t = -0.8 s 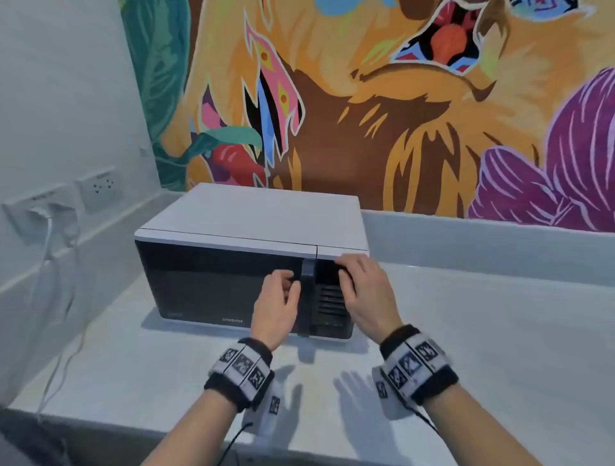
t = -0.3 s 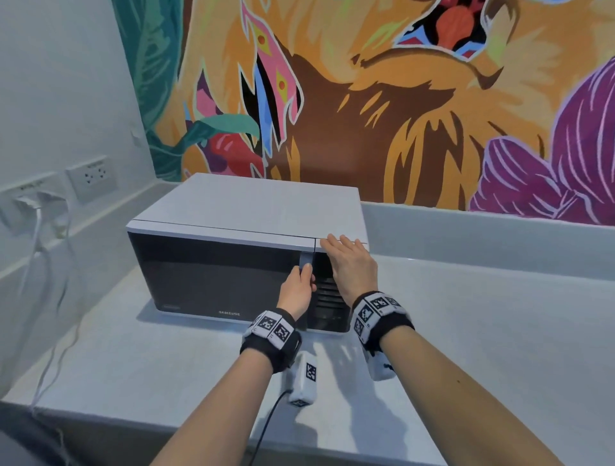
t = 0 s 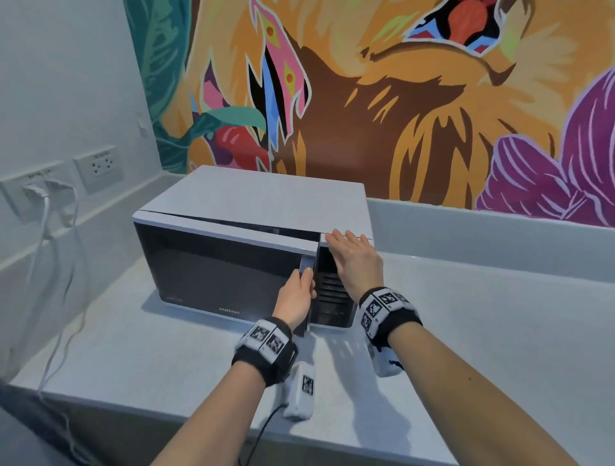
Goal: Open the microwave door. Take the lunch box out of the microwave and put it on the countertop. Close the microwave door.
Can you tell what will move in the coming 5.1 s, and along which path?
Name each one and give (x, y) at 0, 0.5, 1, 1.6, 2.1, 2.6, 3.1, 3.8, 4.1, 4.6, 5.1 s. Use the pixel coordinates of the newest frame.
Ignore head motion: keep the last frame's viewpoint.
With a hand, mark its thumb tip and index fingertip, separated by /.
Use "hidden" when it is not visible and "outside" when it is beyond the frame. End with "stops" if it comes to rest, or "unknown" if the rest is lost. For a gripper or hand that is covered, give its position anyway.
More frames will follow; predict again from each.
black microwave door with white edge: (227, 272) (227, 278) (192, 297) (88, 332) (97, 323) (97, 323) (97, 323) (97, 323) (97, 323) (127, 342) (228, 275)
translucent plastic lunch box: hidden hidden (252, 258) (252, 258) (252, 258) (249, 255) (312, 332) (433, 382) (433, 376) stops
left hand: (309, 266)/(314, 284) (311, 261)/(297, 260) (269, 303)/(263, 326) (129, 354)/(79, 326) (233, 254)/(228, 256) (226, 259)/(222, 264) (291, 325)/(267, 309) (404, 371)/(383, 340) (252, 311)/(247, 283) (100, 357)/(62, 389) (309, 289)/(304, 295)
right hand: (334, 252)/(329, 237) (333, 254)/(330, 233) (303, 294)/(296, 276) (260, 303)/(257, 290) (275, 262)/(283, 262) (274, 264)/(272, 268) (332, 336)/(333, 325) (464, 385)/(464, 372) (438, 348)/(448, 328) (360, 338)/(353, 316) (330, 250)/(329, 233)

